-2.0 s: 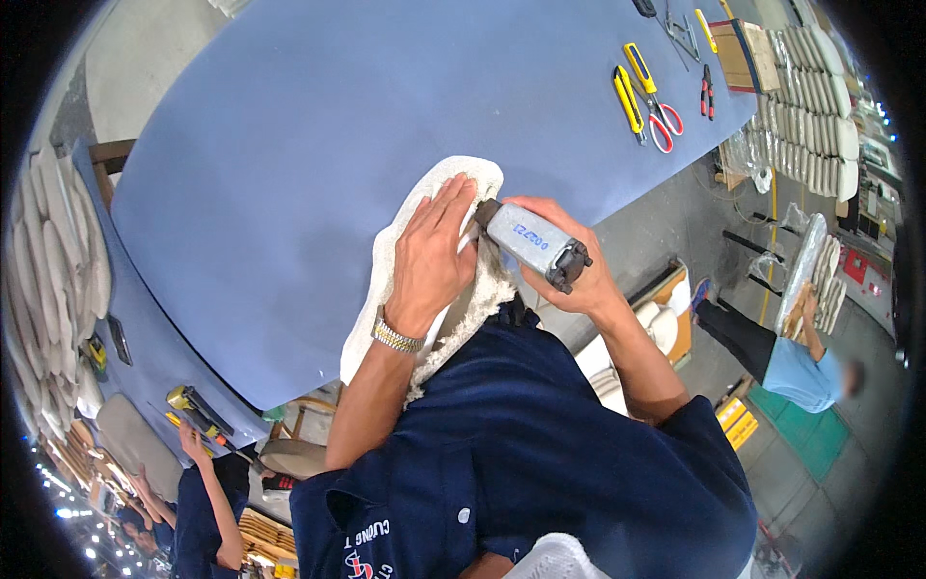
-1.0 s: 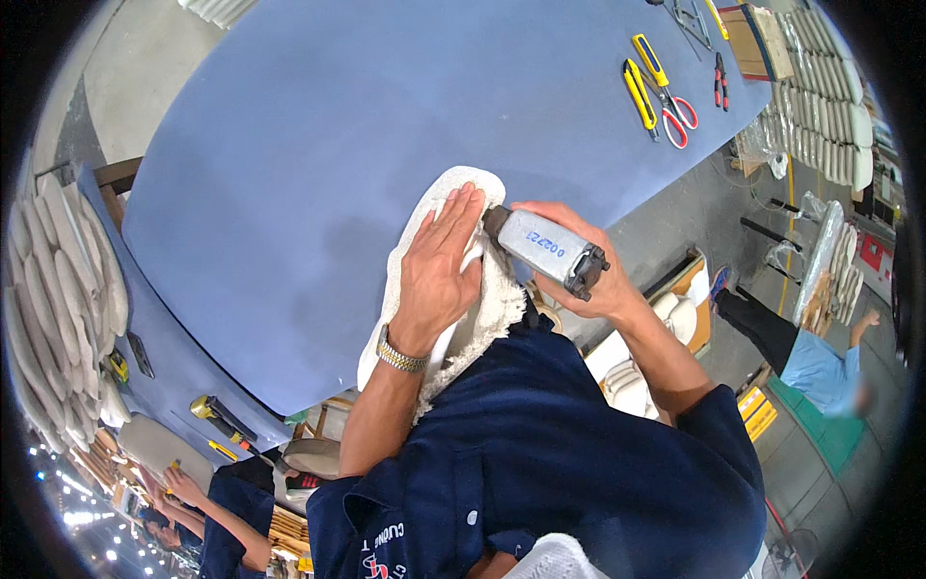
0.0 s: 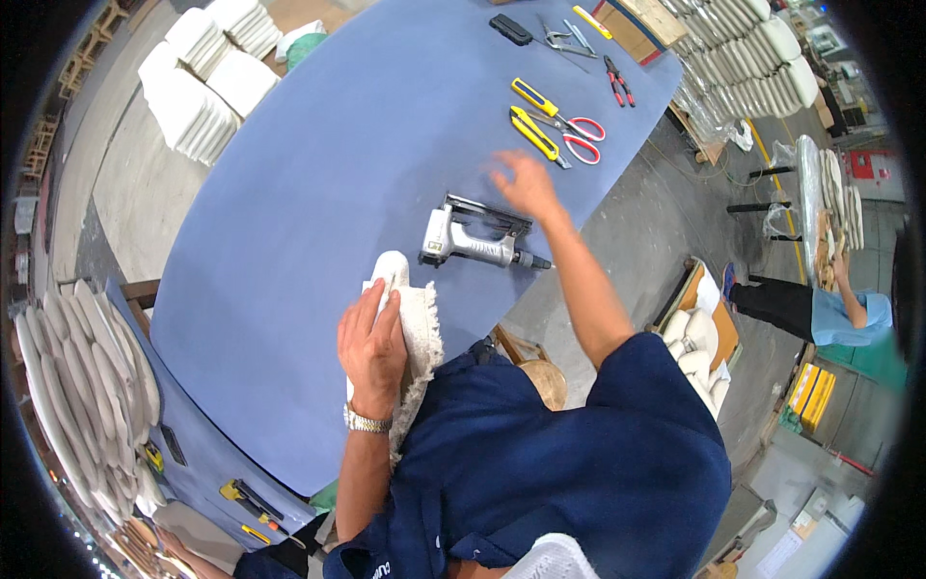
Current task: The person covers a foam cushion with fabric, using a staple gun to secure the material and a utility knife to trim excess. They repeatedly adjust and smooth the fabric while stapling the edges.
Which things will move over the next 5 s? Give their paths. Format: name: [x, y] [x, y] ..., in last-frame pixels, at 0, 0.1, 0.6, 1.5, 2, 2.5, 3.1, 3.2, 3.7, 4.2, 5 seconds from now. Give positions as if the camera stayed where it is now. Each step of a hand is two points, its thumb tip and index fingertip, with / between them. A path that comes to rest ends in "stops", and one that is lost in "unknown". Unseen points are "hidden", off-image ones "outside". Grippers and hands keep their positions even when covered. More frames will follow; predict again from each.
foam cushion with cream fabric cover: [402, 347] [401, 347] [390, 362] [397, 372] [397, 382] [402, 382] [403, 393] [409, 392] [411, 390] [408, 385] [418, 379]
yellow and black utility knife: [537, 136] [527, 128] [367, 227] [356, 343] [378, 332] [385, 326] [387, 332] [390, 335] [385, 362] [381, 364] [397, 324]
left hand: [393, 316]/[394, 297] [395, 317]/[396, 298] [310, 283]/[357, 276] [359, 340]/[352, 324] [373, 343]/[356, 312] [377, 342]/[362, 304] [390, 341]/[372, 306] [393, 342]/[374, 308] [400, 360]/[370, 323] [399, 357]/[368, 322] [398, 336]/[381, 299]
right hand: [493, 180]/[496, 155] [525, 148]/[534, 127] [408, 214]/[386, 192] [412, 298]/[419, 294] [398, 296]/[408, 295] [398, 296]/[408, 294] [409, 288]/[415, 288] [412, 287]/[418, 287] [417, 296]/[418, 288] [423, 292]/[425, 285] [416, 295]/[420, 288]

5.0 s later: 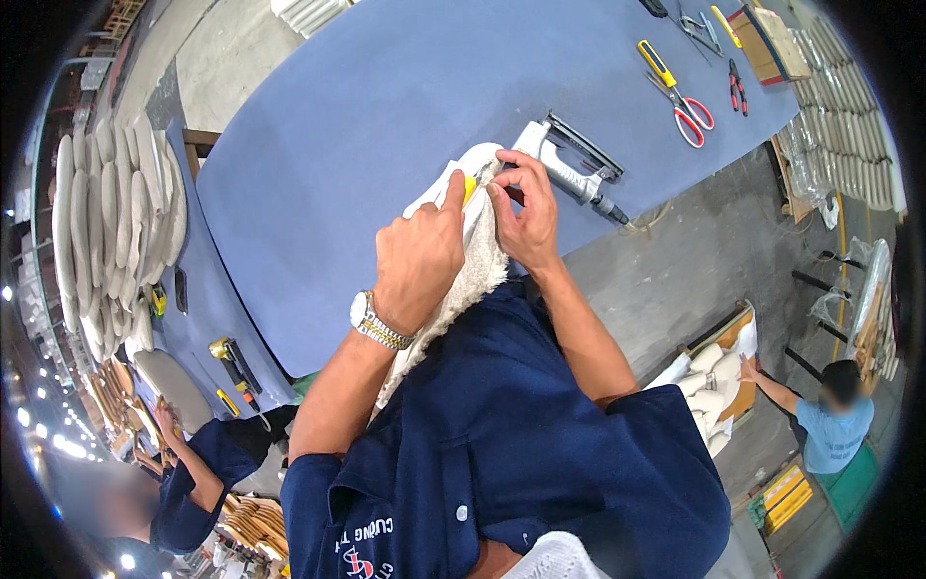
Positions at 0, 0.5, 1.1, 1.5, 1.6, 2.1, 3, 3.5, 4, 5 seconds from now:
foam cushion with cream fabric cover: [463, 268] [452, 276] [459, 272] [459, 269] [461, 267] [463, 267] [465, 267] [457, 270] [446, 278] [452, 280]
yellow and black utility knife: [467, 191] [466, 195] [459, 217] [448, 217] [449, 215] [449, 216] [451, 217] [446, 215] [560, 268] [500, 270]
left hand: [458, 219]/[454, 175] [460, 217]/[457, 177] [461, 236]/[448, 186] [453, 232]/[437, 184] [453, 232]/[437, 184] [454, 232]/[437, 185] [457, 231]/[440, 185] [457, 231]/[442, 181] [491, 216]/[491, 179] [487, 209]/[492, 199]
right hand: [491, 185]/[498, 179] [498, 185]/[503, 180] [503, 189]/[505, 185] [496, 193]/[500, 184] [499, 188]/[502, 181] [503, 208]/[510, 201] [503, 178]/[510, 183] [520, 223]/[523, 200] [583, 214]/[525, 211] [492, 233]/[489, 240]

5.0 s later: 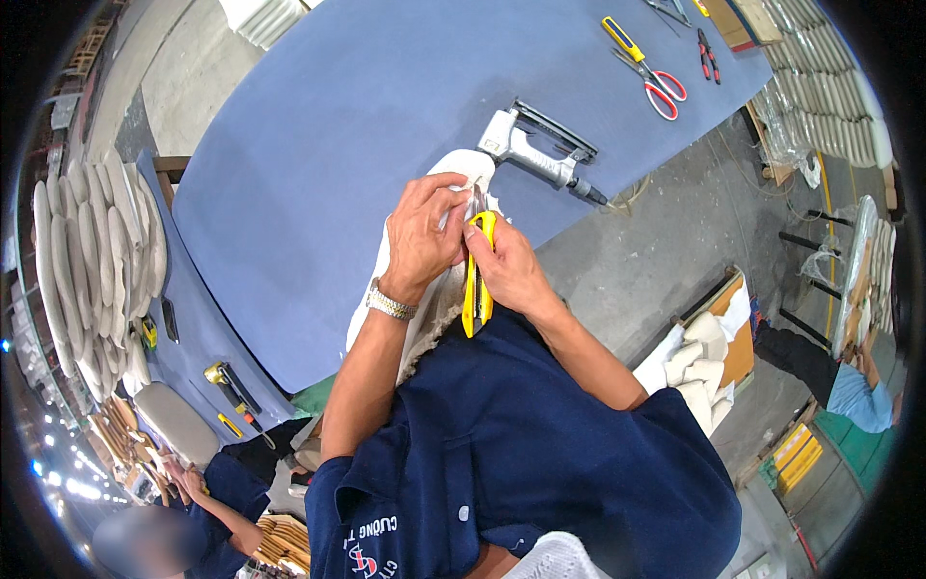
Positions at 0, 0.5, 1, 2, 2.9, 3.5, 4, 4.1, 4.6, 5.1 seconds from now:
foam cushion with cream fabric cover: [431, 282] [436, 284] [432, 284] [424, 281] [429, 284] [435, 261] [420, 270] [420, 270] [437, 276] [391, 230]
yellow and black utility knife: [479, 266] [479, 266] [472, 274] [471, 286] [473, 286] [521, 250] [601, 349] [630, 304] [657, 160] [583, 99]
left hand: [460, 206]/[463, 196] [465, 202]/[467, 196] [466, 199]/[466, 195] [448, 221]/[443, 221] [445, 219]/[443, 218] [495, 242]/[500, 211] [303, 253]/[289, 231] [294, 293]/[285, 282] [357, 376]/[363, 360] [260, 308]/[278, 287]
right hand: [467, 230]/[465, 237] [469, 229]/[474, 234] [462, 234]/[469, 250] [457, 246]/[453, 259] [451, 250]/[459, 270] [504, 214]/[495, 216] [600, 321]/[599, 327] [636, 283]/[631, 290] [648, 131]/[646, 130] [397, 206]/[349, 171]

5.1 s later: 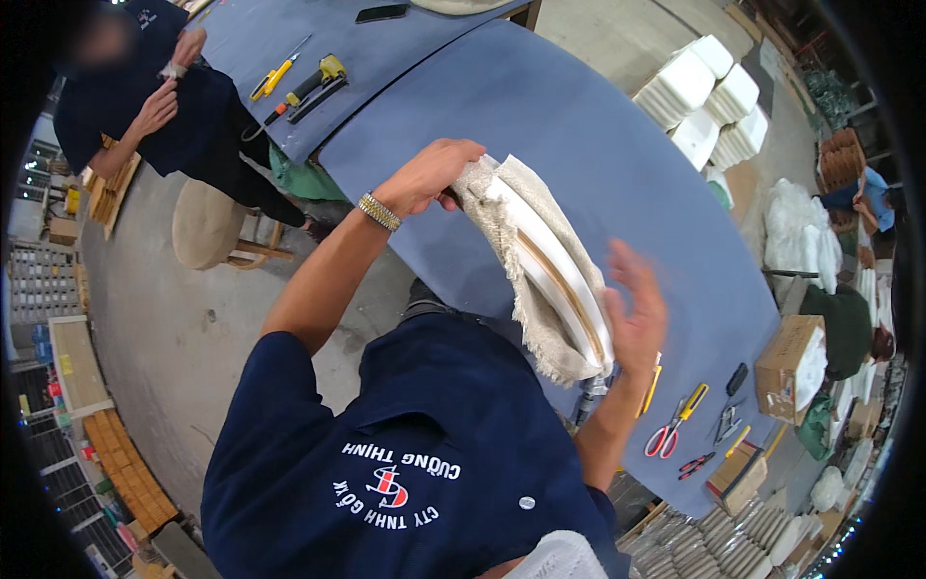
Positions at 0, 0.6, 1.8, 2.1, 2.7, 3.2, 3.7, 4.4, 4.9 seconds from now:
foam cushion with cream fabric cover: [540, 265] [558, 253] [521, 229] [533, 246] [545, 244] [537, 253] stops
yellow and black utility knife: [651, 386] [651, 386] [651, 386] [651, 386] [645, 385] [626, 215] [614, 226] [612, 221] [610, 228]
left hand: [482, 150]/[488, 163] [518, 139]/[512, 160] [561, 143]/[559, 146] [603, 160]/[612, 145] [620, 173]/[617, 167] [615, 175]/[614, 173] stops
right hand: [604, 290]/[625, 251] [534, 269]/[553, 228] [524, 238]/[555, 233] [543, 268]/[571, 249] [644, 380]/[653, 383] [626, 191]/[621, 197] [617, 203]/[610, 211] [613, 195]/[609, 205] [611, 203]/[610, 215]

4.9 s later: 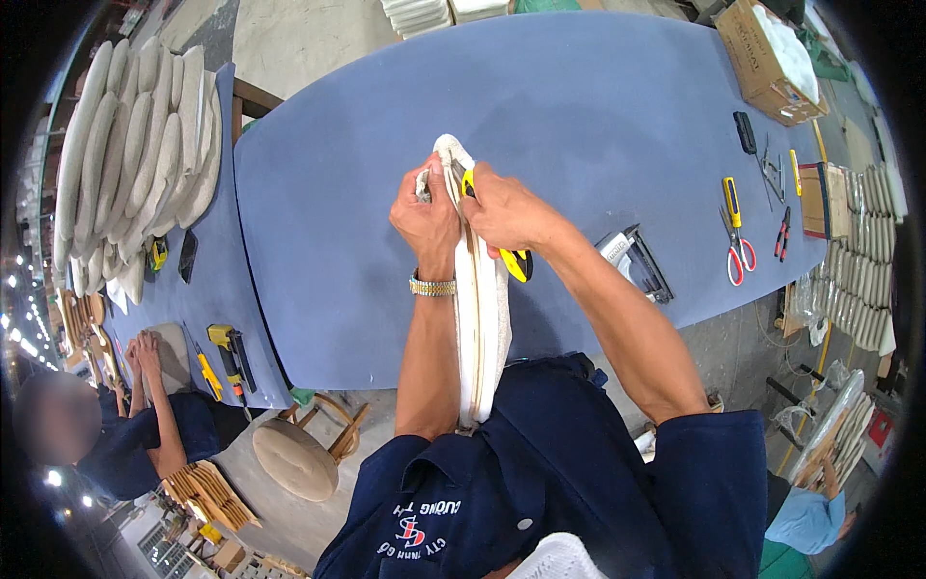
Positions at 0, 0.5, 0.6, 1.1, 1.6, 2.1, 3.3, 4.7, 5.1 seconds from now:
foam cushion with cream fabric cover: [475, 282] [469, 279] [468, 279] [467, 275] [473, 278] [463, 283] [471, 292] [466, 279] [382, 303]
yellow and black utility knife: [496, 224] [507, 209] [497, 168] [399, 215] [433, 200] [448, 191] [459, 178] [660, 241] [675, 266]
left hand: [433, 161]/[435, 159] [419, 163]/[409, 151] [419, 172]/[404, 156] [377, 197]/[399, 179] [439, 205]/[420, 176] [451, 204]/[434, 180] [466, 193]/[449, 190] [480, 153]/[447, 114] [322, 223]/[264, 176]
right hand: [470, 200]/[484, 197] [482, 199]/[493, 167] [490, 191]/[500, 132] [467, 171]/[461, 152] [473, 159]/[476, 156] [468, 160]/[470, 157] [481, 155]/[481, 151] [655, 229]/[660, 227] [610, 222]/[605, 205]

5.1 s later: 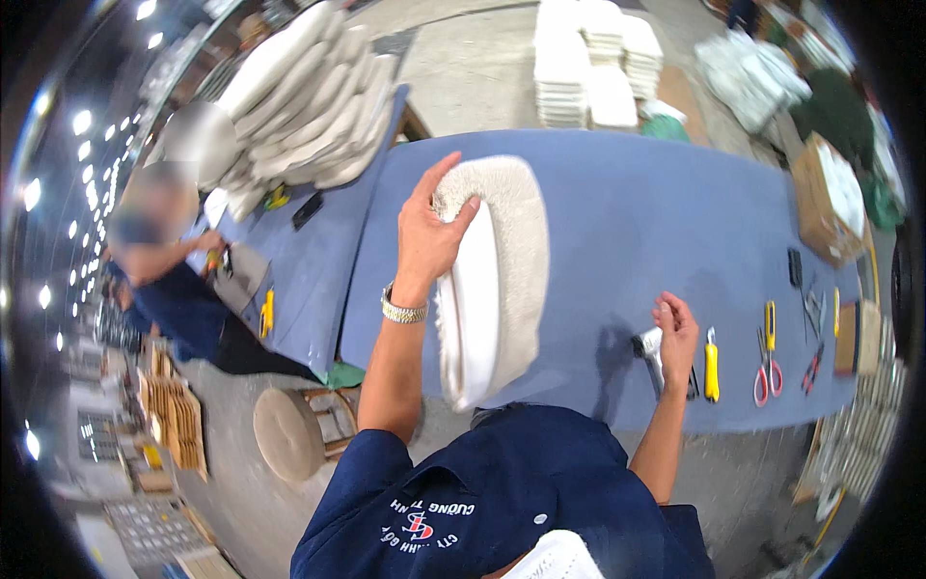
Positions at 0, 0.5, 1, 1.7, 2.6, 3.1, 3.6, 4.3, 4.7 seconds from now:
foam cushion with cream fabric cover: [489, 275] [470, 310] [490, 319] [463, 298] [472, 288] [482, 299] [488, 300] [488, 310] [490, 309]
silver pneumatic staple gun: [655, 358] [655, 358] [655, 358] [655, 358] [655, 358] [687, 356] [588, 359] [498, 399] [500, 402]
left hand: [478, 203]/[456, 157] [398, 321]/[414, 305] [449, 369]/[459, 351] [445, 374]/[430, 352] [446, 360]/[446, 345] [461, 370]/[443, 345] [469, 376]/[448, 347] [480, 400]/[451, 352] [476, 398]/[452, 348]
right hand: [663, 307]/[663, 296] [505, 314]/[499, 289] [472, 367]/[483, 358] [438, 346]/[451, 348] [447, 357]/[457, 364] [680, 365]/[702, 341] [579, 375]/[591, 354] [497, 423]/[496, 397] [497, 427]/[496, 399]

